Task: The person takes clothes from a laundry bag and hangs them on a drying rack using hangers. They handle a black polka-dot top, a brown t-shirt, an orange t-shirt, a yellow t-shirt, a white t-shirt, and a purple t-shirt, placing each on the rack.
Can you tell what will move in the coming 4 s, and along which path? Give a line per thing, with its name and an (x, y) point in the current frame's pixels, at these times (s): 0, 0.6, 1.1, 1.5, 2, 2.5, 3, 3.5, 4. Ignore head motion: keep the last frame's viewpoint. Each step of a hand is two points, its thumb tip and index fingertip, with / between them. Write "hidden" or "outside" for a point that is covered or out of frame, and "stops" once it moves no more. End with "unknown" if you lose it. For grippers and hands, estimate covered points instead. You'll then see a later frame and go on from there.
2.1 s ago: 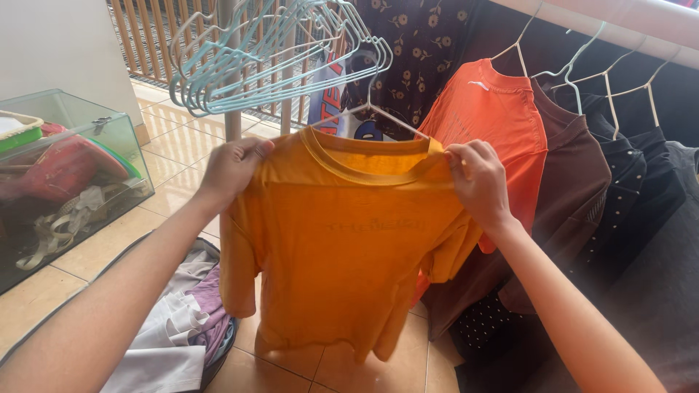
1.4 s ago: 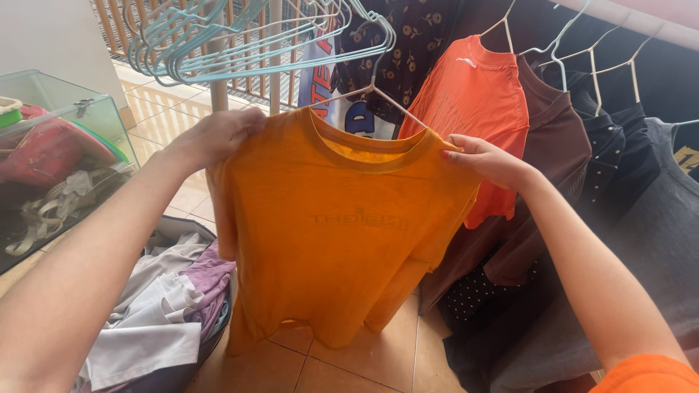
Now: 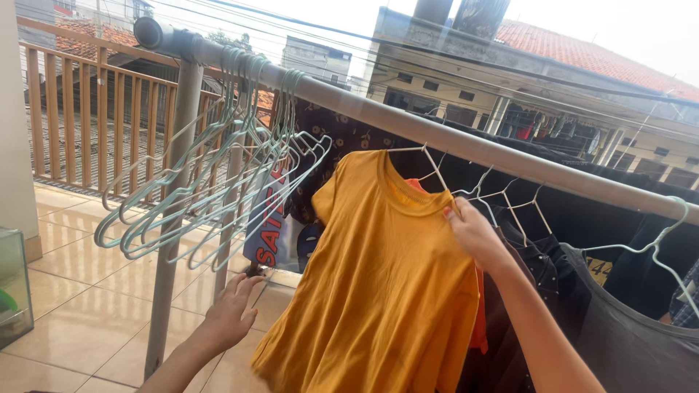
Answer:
yellow t-shirt: (371, 289) (389, 291) (395, 270) stops
white wire hanger: (426, 153) (414, 173) (409, 172) (409, 172) (409, 172) hidden hidden hidden hidden
light blue hanger: hidden hidden hidden hidden (247, 135) outside outside outside outside
bunch of light blue hangers: (213, 180) (213, 180) (223, 168) (178, 160) (172, 169) (156, 272) stops
left hand: (253, 312)/(258, 278) (210, 349)/(217, 316) (102, 246)/(104, 229) (105, 161)/(125, 140) (126, 182)/(121, 149) outside outside outside outside
right hand: (447, 211)/(444, 209) (387, 195)/(393, 188) (228, 159)/(249, 147) (190, 140)/(195, 133) (234, 139)/(232, 146) (282, 392)/(281, 380) outside outside outside

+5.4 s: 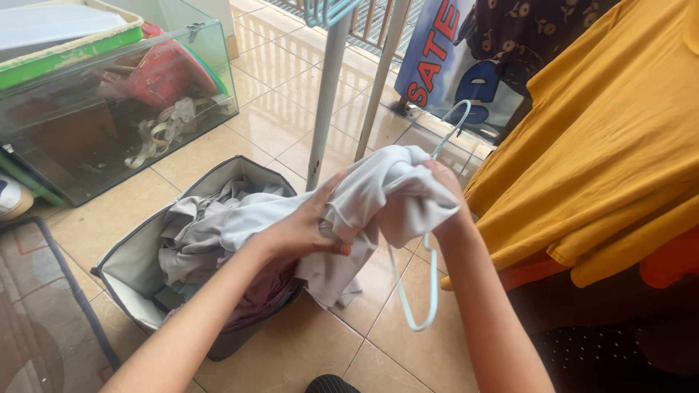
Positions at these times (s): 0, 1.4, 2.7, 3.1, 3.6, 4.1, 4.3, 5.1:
light blue hanger: (428, 224) (476, 184) (613, 151) outside outside outside outside (652, 286)
white t-shirt: (349, 207) (418, 236) (504, 185) (495, 162) (528, 222) (527, 234) (528, 242) (544, 318)
left hand: (341, 245)/(339, 173) (219, 212)/(214, 188) (386, 55)/(397, 43) (412, 25)/(398, 11) (398, 122)/(384, 119) (339, 77)/(353, 67) (346, 41)/(360, 27) (313, 122)/(313, 135)
right hand: (424, 162)/(415, 154) (477, 175)/(455, 149) (561, 149)/(600, 132) outside outside outside outside (629, 263)/(619, 250)

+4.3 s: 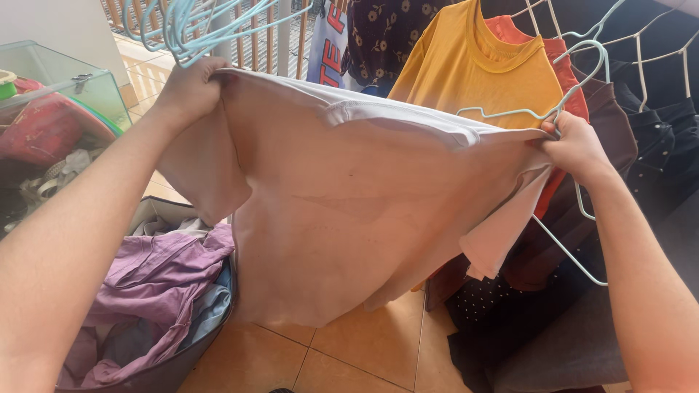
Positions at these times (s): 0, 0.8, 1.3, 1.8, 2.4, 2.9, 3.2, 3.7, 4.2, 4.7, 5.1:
light blue hanger: (546, 147) (477, 230) (365, 261) (411, 240) (372, 233) (368, 179) (338, 170) (281, 185) (349, 143) (377, 54) (395, 20)
white t-shirt: (349, 202) (334, 243) (297, 306) (314, 292) (287, 274) (315, 237) (291, 249) (285, 248) (309, 226) (333, 212) (331, 173)
left hand: (218, 78)/(229, 67) (206, 148)/(209, 160) (294, 301)/(276, 298) (277, 213)/(271, 218) (299, 176)/(291, 178) (299, 167)/(300, 158) (261, 172)/(259, 168) (202, 194)/(206, 191) (264, 150)/(265, 143) (209, 111)/(205, 111) (199, 57)/(188, 63)
right hand: (542, 143)/(543, 135) (461, 217)/(455, 210) (367, 267)/(369, 258) (410, 213)/(424, 244) (361, 199)/(374, 229) (369, 169)/(390, 166) (366, 267)/(373, 253) (399, 252)/(402, 246) (390, 188)/(381, 181) (441, 114)/(428, 111) (469, 121)/(451, 108)

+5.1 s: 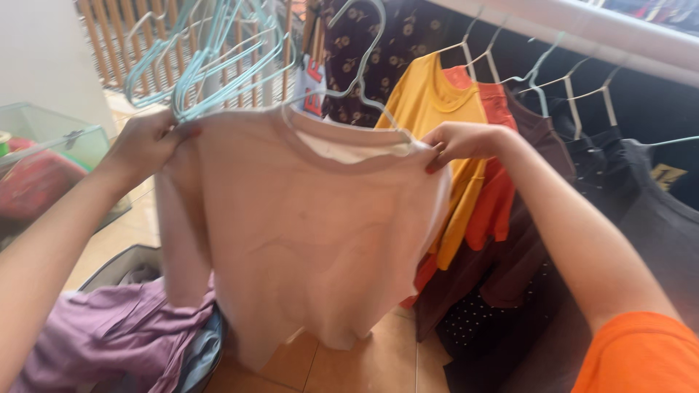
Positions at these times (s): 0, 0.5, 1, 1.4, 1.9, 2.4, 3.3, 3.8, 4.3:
light blue hanger: (358, 96) (355, 128) (360, 140) (360, 180) (387, 149) (398, 87) (395, 81) (421, 50) (412, 64)
white t-shirt: (311, 224) (309, 249) (322, 257) (332, 279) (360, 271) (386, 213) (380, 209) (377, 201) (384, 204)
left hand: (193, 132)/(183, 136) (201, 160)/(205, 155) (208, 166)/(222, 160) (228, 191)/(235, 188) (243, 233)/(247, 207) (278, 291)/(285, 284) (220, 391)/(230, 379) (227, 356)/(234, 351) unknown
right hand: (429, 173)/(414, 161) (428, 193)/(412, 179) (436, 206)/(420, 192) (413, 238)/(396, 224) (422, 212)/(413, 203) (412, 140)/(409, 139) (400, 115)/(403, 120) (422, 95)/(421, 107) (417, 93)/(419, 97)

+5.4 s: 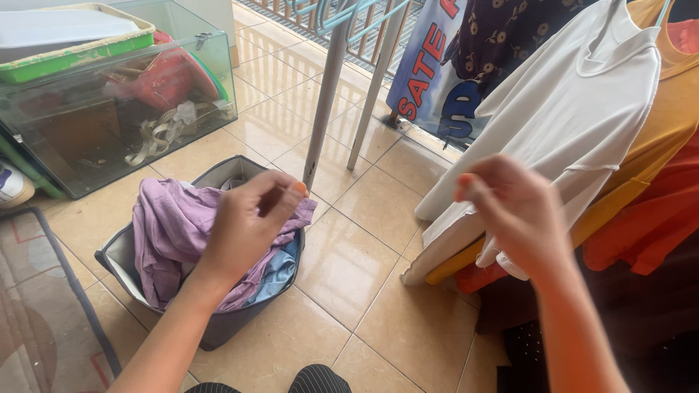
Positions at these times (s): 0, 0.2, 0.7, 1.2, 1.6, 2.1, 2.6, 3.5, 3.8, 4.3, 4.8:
purple t-shirt: (191, 235) (204, 233) (220, 235) (261, 227) (294, 214) (318, 240) (265, 217) (317, 169) (245, 213) (208, 270) (281, 256)
left hand: (292, 197)/(289, 200) (272, 226)/(266, 211) (235, 212)/(233, 203) (268, 245)/(249, 173) (268, 226)/(267, 203) (239, 168)/(235, 167) (102, 162)/(82, 151) (183, 92)/(203, 75) (136, 158)/(139, 144) (283, 255)/(278, 245) (296, 177)/(304, 171)
right hand: (473, 190)/(468, 186) (383, 195)/(385, 199) (323, 219)/(328, 210) (304, 200)/(282, 180) (366, 170)/(363, 152) (438, 190)/(422, 172) (417, 243)/(408, 232) (433, 170)/(425, 143) (285, 304)/(296, 297) (271, 297)/(289, 285) (372, 200)/(360, 181)

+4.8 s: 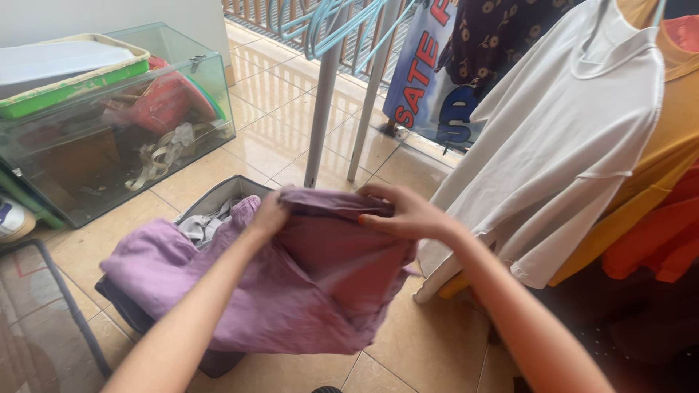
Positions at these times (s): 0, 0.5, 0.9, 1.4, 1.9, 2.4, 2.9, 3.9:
purple t-shirt: (284, 278) (354, 191) (359, 199) (345, 231) (351, 212) (344, 216) (348, 204) (361, 171)
left hand: (297, 196)/(304, 189) (238, 99)/(255, 90) (226, 114)/(230, 101) (219, 156)/(226, 153) (202, 121)/(208, 121) (195, 157)/(203, 147) (169, 111)/(174, 102) (183, 92)/(187, 85)
right hand: (373, 219)/(361, 199) (515, 107)/(502, 95) (514, 119)/(506, 113) (477, 169)/(468, 163) (500, 122)/(503, 133) (487, 122)/(500, 133) (505, 94)/(514, 93) (494, 125)/(496, 119)

